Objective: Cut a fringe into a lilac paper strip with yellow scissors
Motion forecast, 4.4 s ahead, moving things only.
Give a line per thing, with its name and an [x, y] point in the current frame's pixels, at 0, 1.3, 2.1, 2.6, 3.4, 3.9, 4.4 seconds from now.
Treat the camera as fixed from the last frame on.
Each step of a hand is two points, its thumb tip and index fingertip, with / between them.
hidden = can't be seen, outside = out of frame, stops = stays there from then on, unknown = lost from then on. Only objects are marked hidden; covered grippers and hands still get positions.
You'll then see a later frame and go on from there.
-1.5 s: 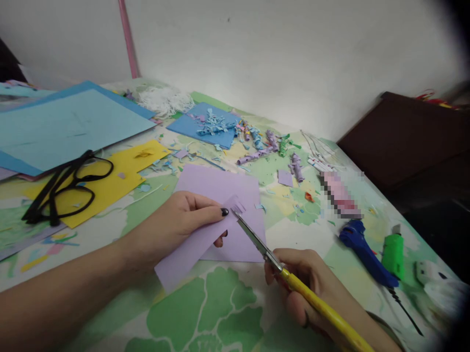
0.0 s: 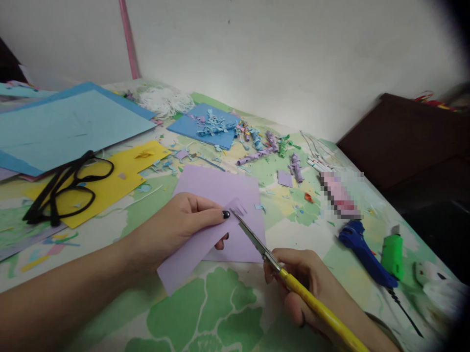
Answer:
lilac paper strip: [200, 246] [200, 244] [200, 246] [199, 244] [196, 272] [188, 276] [189, 278]
yellow-handled scissors: [286, 278] [290, 279] [286, 279] [286, 278] outside outside outside
left hand: [230, 217]/[221, 244] [228, 215]/[223, 241] [229, 215]/[221, 241] [227, 216]/[220, 242] [237, 245]/[228, 266] [235, 249]/[226, 272] [235, 252]/[230, 271]
right hand: [278, 312]/[275, 289] [303, 318]/[268, 288] [293, 314]/[272, 287] [277, 323]/[275, 293] outside unknown

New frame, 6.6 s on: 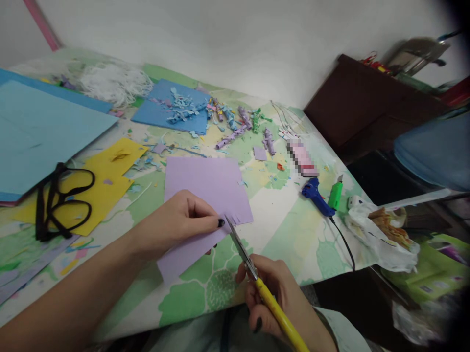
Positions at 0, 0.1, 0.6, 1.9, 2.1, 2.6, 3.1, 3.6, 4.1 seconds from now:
left hand: [225, 223]/[207, 242] [225, 223]/[207, 242] [224, 223]/[208, 243] [223, 223]/[212, 242] [223, 223]/[210, 241] [221, 223]/[210, 241] [222, 224]/[214, 240] [224, 223]/[219, 241] [223, 222]/[220, 238]
right hand: [250, 331]/[241, 287] [248, 331]/[242, 288] [243, 318]/[249, 296] [264, 331]/[241, 283] [254, 324]/[242, 286] [232, 316]/[255, 296] [231, 317]/[254, 295] [264, 323]/[241, 279] [253, 322]/[239, 284]

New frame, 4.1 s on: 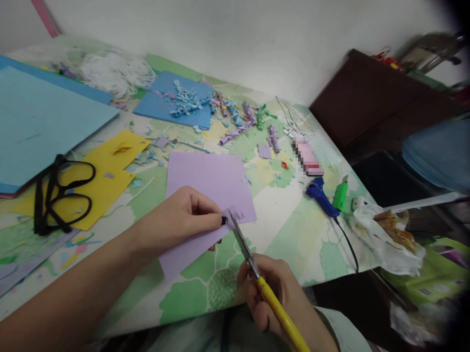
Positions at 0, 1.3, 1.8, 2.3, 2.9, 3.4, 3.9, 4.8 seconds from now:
left hand: [228, 221]/[224, 238] [227, 222]/[219, 239] [228, 220]/[222, 238] [227, 221]/[221, 238] [226, 221]/[220, 238] [226, 219]/[219, 236] [225, 219]/[213, 237] [228, 218]/[220, 239]
right hand: [261, 327]/[243, 284] [242, 319]/[255, 292] [260, 330]/[243, 281] [238, 315]/[262, 298] [264, 331]/[243, 283] [236, 316]/[254, 293] [229, 309]/[260, 295] [267, 325]/[244, 282]

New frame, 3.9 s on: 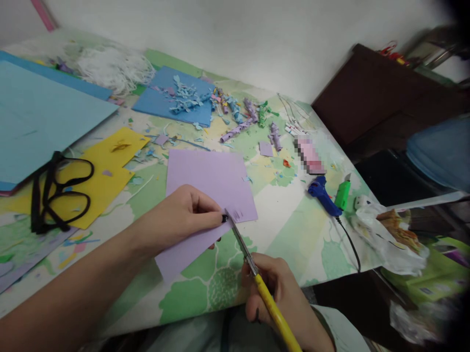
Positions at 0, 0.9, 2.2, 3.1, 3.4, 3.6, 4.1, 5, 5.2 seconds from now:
right hand: [231, 311]/[261, 295] [269, 329]/[245, 283] [264, 324]/[247, 285] [234, 310]/[261, 296] [251, 311]/[261, 295] [261, 320]/[247, 287] [260, 329]/[243, 278] [227, 310]/[254, 295] [228, 312]/[256, 297]

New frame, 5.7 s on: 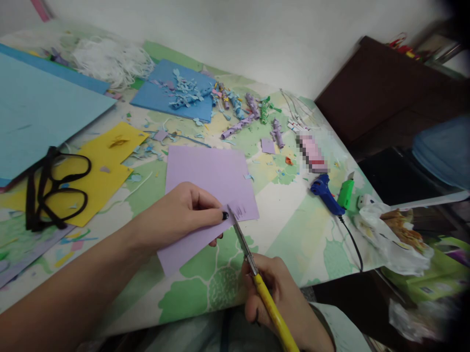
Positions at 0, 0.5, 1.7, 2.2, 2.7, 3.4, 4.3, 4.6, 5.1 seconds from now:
right hand: [233, 316]/[255, 301] [269, 334]/[250, 296] [253, 329]/[245, 294] [232, 311]/[251, 298] [247, 308]/[249, 298] [264, 334]/[247, 302] [244, 313]/[247, 300] [253, 311]/[247, 295] [263, 323]/[248, 301]

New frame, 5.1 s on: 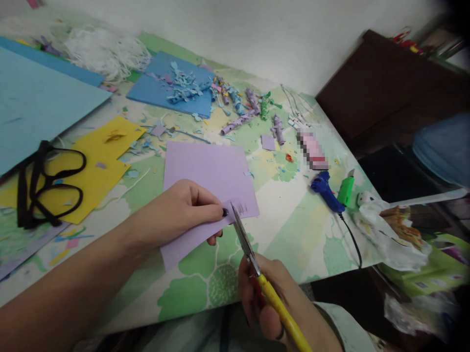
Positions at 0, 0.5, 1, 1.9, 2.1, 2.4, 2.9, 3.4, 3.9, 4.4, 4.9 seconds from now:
yellow-handled scissors: [265, 284] [262, 283] [259, 280] [261, 283] [260, 283] [257, 281] [256, 279] [262, 282] [259, 282] [255, 280] [261, 283]
right hand: [266, 322]/[248, 299] [261, 326]/[242, 296] [253, 318]/[245, 295] [264, 328]/[245, 298] [259, 333]/[241, 297] [252, 334]/[245, 297] [249, 326]/[247, 294] [268, 325]/[245, 296] [259, 331]/[241, 295] [244, 322]/[245, 295] [242, 328]/[241, 296]

